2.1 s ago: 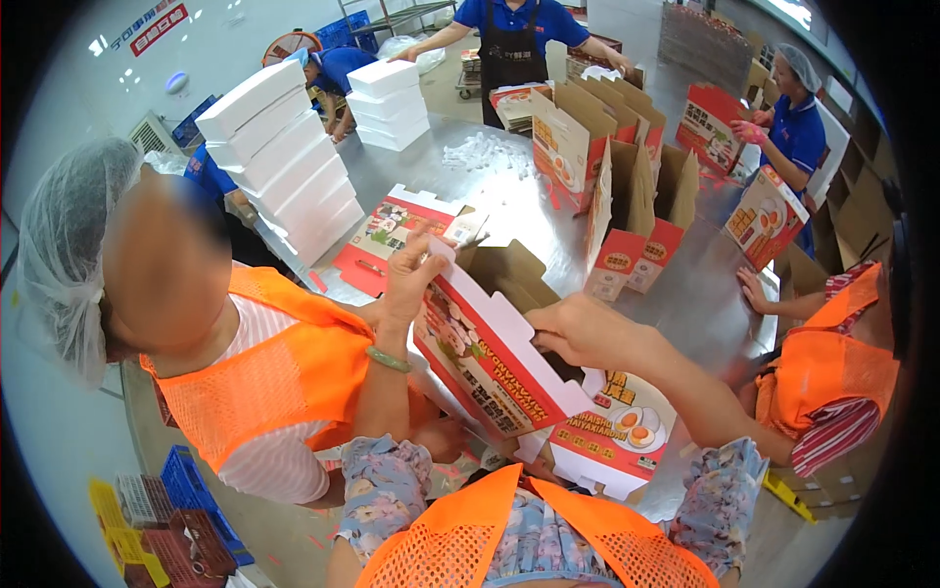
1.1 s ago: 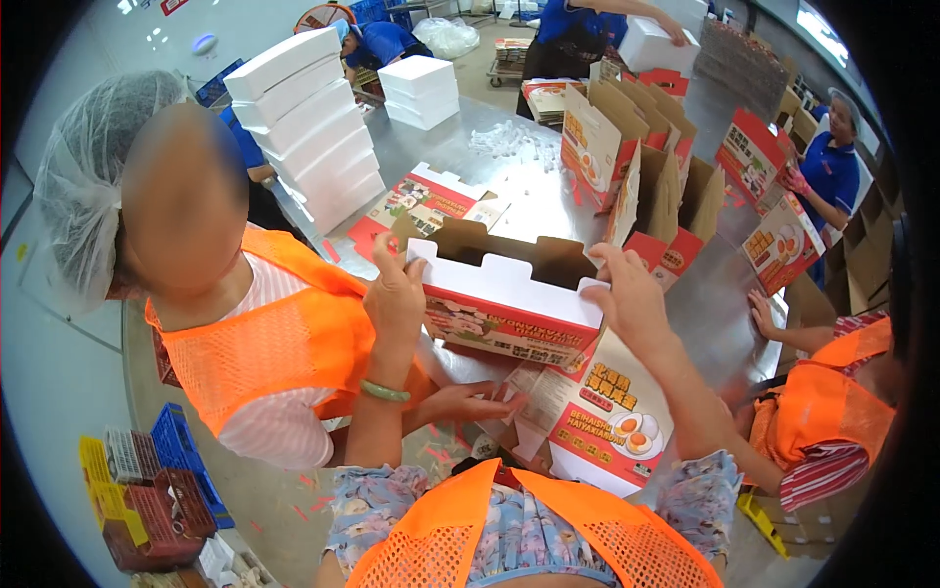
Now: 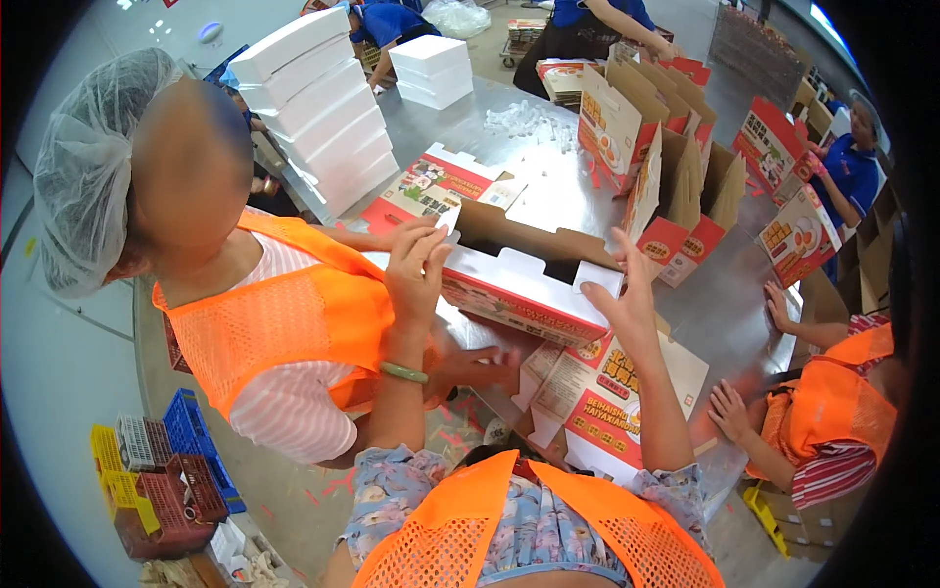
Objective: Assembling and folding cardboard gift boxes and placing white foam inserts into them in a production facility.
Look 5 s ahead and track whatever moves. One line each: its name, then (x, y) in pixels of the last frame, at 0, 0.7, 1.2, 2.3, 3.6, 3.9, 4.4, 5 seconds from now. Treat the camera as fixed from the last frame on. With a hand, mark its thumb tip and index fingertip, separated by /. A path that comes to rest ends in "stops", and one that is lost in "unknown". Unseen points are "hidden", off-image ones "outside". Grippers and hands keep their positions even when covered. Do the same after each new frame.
red and cream cardboard gift box: (521, 279) (531, 268) (517, 282) (530, 266) (523, 258) (574, 223) (562, 145) (526, 89)
left hand: (444, 242)/(437, 234) (451, 233)/(449, 227) (463, 246)/(445, 215) (465, 184)/(475, 197) (453, 192)/(464, 190) (456, 168)/(453, 150) (488, 180)/(483, 160) (481, 136)/(465, 127)
right hand: (591, 288)/(627, 234) (596, 237)/(608, 226) (578, 299)/(573, 252) (608, 234)/(583, 239) (576, 322)/(569, 241) (619, 285)/(639, 214) (602, 233)/(587, 218) (637, 318)/(647, 291)

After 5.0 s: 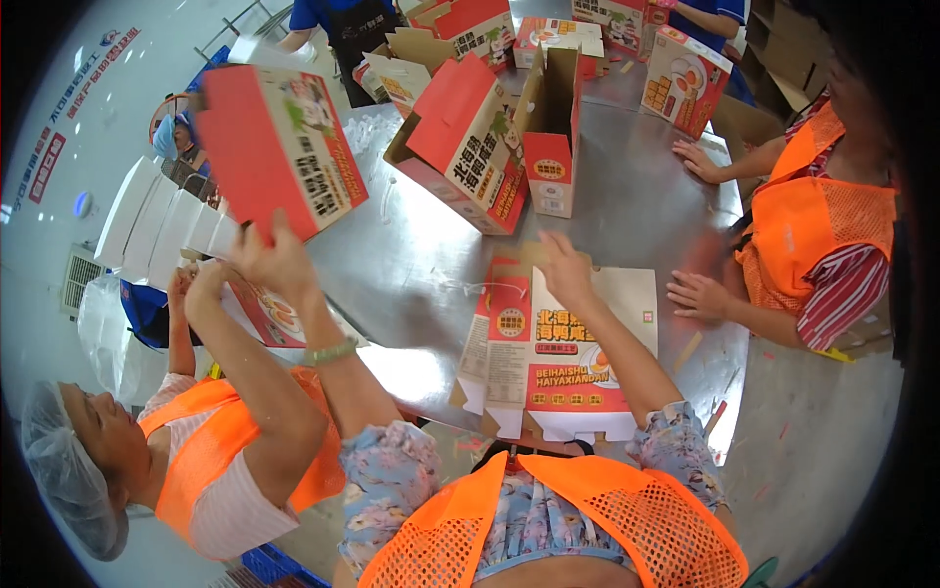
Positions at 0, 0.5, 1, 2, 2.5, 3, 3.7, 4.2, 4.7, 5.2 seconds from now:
red and cream cardboard gift box: (279, 150) (432, 160) (428, 140) stops
translucent plastic handle: hidden hidden hidden hidden hidden hidden (585, 311) (593, 293) (595, 286) (601, 292)
left hand: (280, 213)/(265, 213) (422, 138)/(392, 113) (501, 355)/(475, 338) (561, 301)/(558, 288) (557, 300)/(556, 286) (564, 297)/(562, 290) (560, 298)/(569, 275) (593, 314)/(588, 317) (601, 308)/(589, 311) (602, 296)/(591, 285)
right hand: (544, 263)/(537, 233) (514, 186)/(497, 148) (626, 369)/(656, 343) (605, 302)/(600, 295) (583, 302)/(585, 308) (575, 307)/(583, 308) (595, 320)/(592, 316) (602, 295)/(603, 283) (609, 288)/(614, 284) (608, 286)/(611, 284)

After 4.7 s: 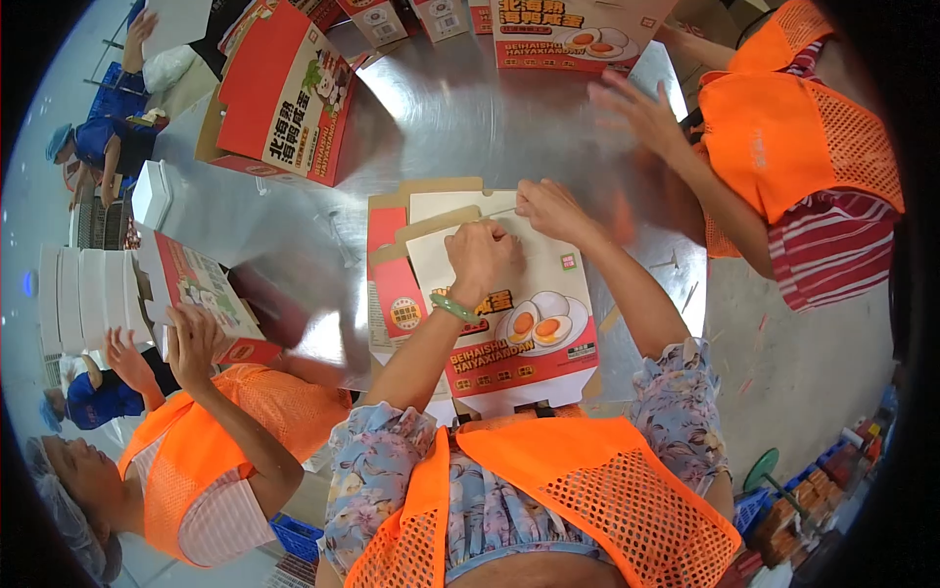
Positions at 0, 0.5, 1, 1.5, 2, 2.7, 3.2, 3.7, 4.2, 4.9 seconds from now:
red and cream cardboard gift box: (492, 306) (488, 307) (484, 307) (491, 338) (444, 403) (430, 375) (453, 396) (458, 426) (480, 391) (476, 363)
translucent plastic handle: (502, 215) (505, 224) (491, 235) hidden hidden hidden hidden hidden hidden hidden
left hand: (512, 241)/(500, 245) (508, 228)/(491, 219) (390, 382)/(364, 375) (406, 426)/(405, 399) (365, 433)/(355, 391) (415, 348)/(392, 331) (479, 380)/(487, 369) (417, 514)/(407, 424) (381, 465)/(353, 425) (409, 444)/(341, 412)
right hand: (521, 214)/(525, 208) (514, 216)/(518, 212) (533, 360)/(513, 325) (499, 427)/(476, 385) (489, 451)/(466, 426) (407, 310)/(401, 292) (394, 276)/(372, 239) (554, 449)/(552, 444) (630, 338)/(636, 323) (579, 302)/(549, 279)

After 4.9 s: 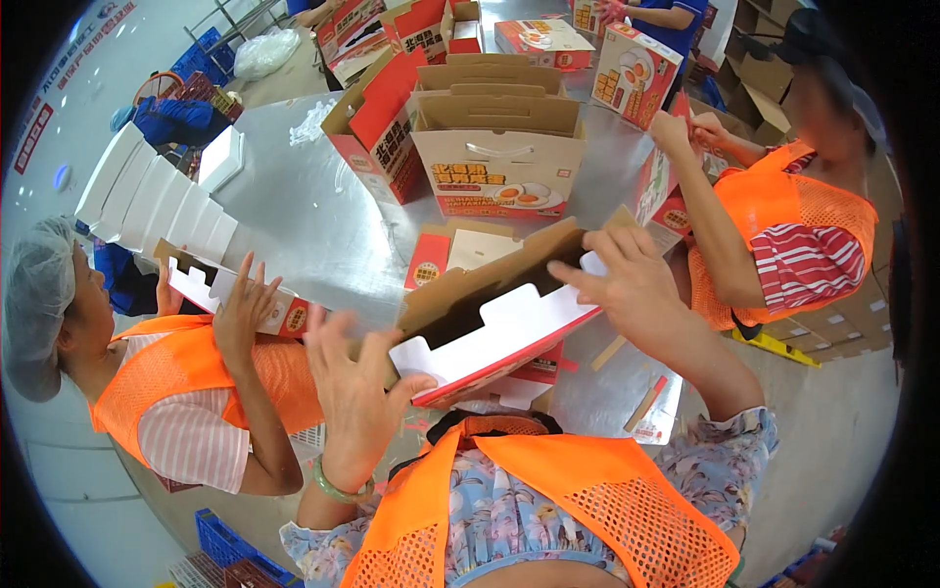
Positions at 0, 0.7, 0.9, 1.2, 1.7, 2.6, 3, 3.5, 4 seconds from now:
red and cream cardboard gift box: (507, 320) (503, 311) (489, 307) (502, 316) (499, 315) (476, 246) (314, 260) (334, 214) (330, 190)
left hand: (430, 382)/(388, 332) (443, 350)/(430, 322) (430, 334)/(393, 289) (437, 328)/(403, 282) (461, 340)/(445, 292) (326, 356)/(332, 326) (276, 296)/(264, 279) (295, 176)/(297, 190) (376, 213)/(364, 192)
right hand: (588, 300)/(569, 275) (572, 299)/(578, 264) (582, 250)/(594, 205) (573, 279)/(566, 216) (547, 300)/(527, 257) (579, 272)/(558, 187) (390, 201)/(381, 217) (389, 243)/(393, 231) (469, 245)/(455, 236)

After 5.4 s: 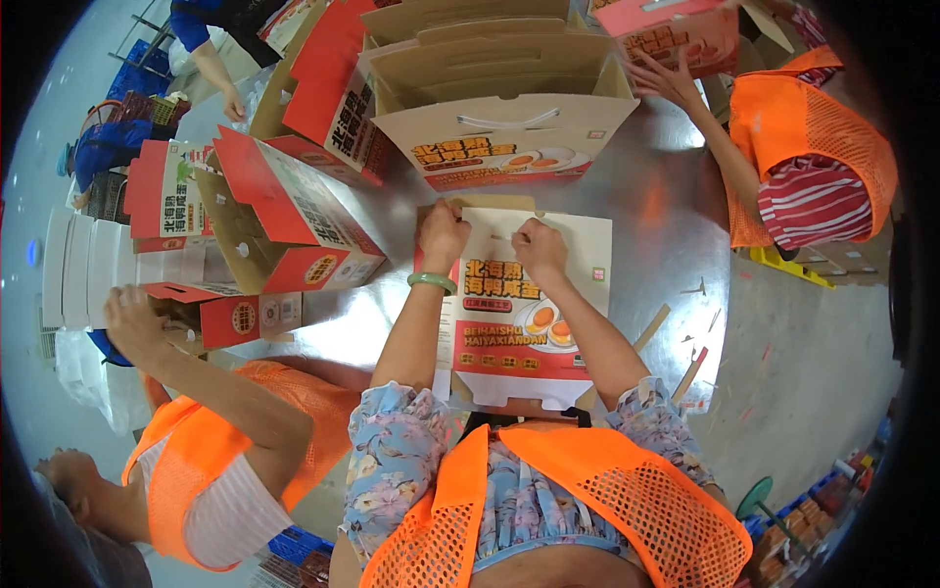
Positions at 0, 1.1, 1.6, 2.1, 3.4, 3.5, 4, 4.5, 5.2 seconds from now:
red and cream cardboard gift box: (521, 309) (523, 333) (530, 341) (531, 334) (516, 340) (518, 341) (517, 348) (527, 333) (503, 493)
translucent plastic handle: (496, 235) (520, 248) (532, 262) (544, 276) (540, 260) (539, 261) (532, 272) (546, 265) hidden
left hand: (464, 222)/(450, 208) (513, 251)/(508, 247) (528, 276)/(526, 270) (532, 265)/(550, 233) (528, 276)/(524, 281) (536, 276)/(532, 279) (537, 291)/(520, 264) (423, 391)/(397, 377) (411, 540)/(375, 475)
right hand: (517, 232)/(521, 236) (526, 263)/(531, 263) (525, 280)/(535, 264) (559, 284)/(556, 274) (557, 243)/(559, 241) (555, 250)/(557, 251) (546, 268)/(550, 268) (616, 260)/(627, 230) (628, 424)/(620, 417)

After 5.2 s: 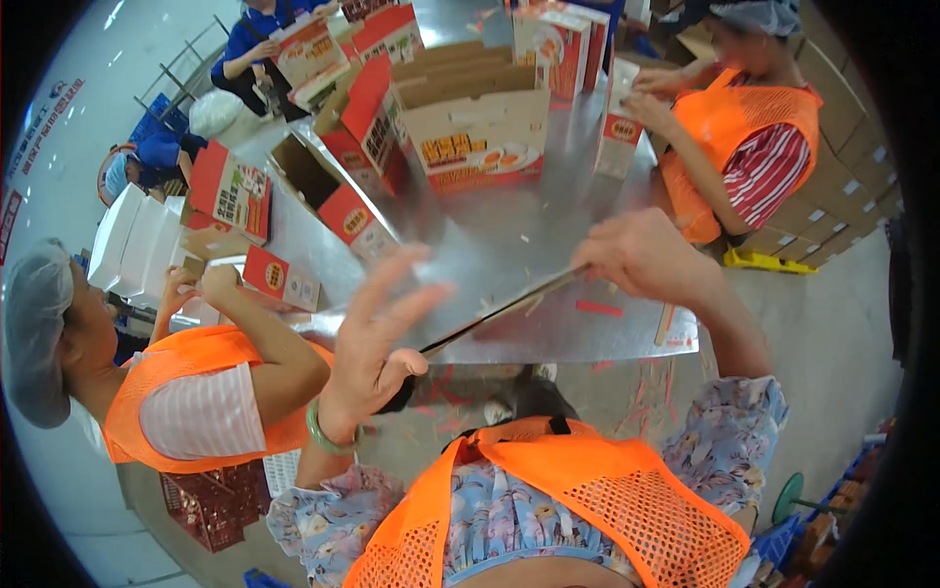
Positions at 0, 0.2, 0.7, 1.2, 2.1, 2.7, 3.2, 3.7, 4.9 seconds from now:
red and cream cardboard gift box: (502, 309) (492, 308) (492, 282) (538, 302) (563, 243) (562, 256) (576, 240) (574, 267) (587, 284)
left hand: (423, 318)/(399, 248) (389, 314)/(454, 286) (406, 324)/(435, 300) (447, 346)/(456, 319) (507, 289)/(480, 248) (528, 321)/(494, 286) (507, 300)/(504, 291) (527, 305)/(507, 308) (537, 311)/(524, 272)
right hand: (598, 272)/(588, 265) (555, 238)/(542, 214) (519, 273)/(507, 231) (569, 259)/(571, 247) (616, 251)/(591, 221) (651, 235)/(649, 216) (675, 209)/(673, 190) (645, 265)/(632, 227) (657, 294)/(635, 254)

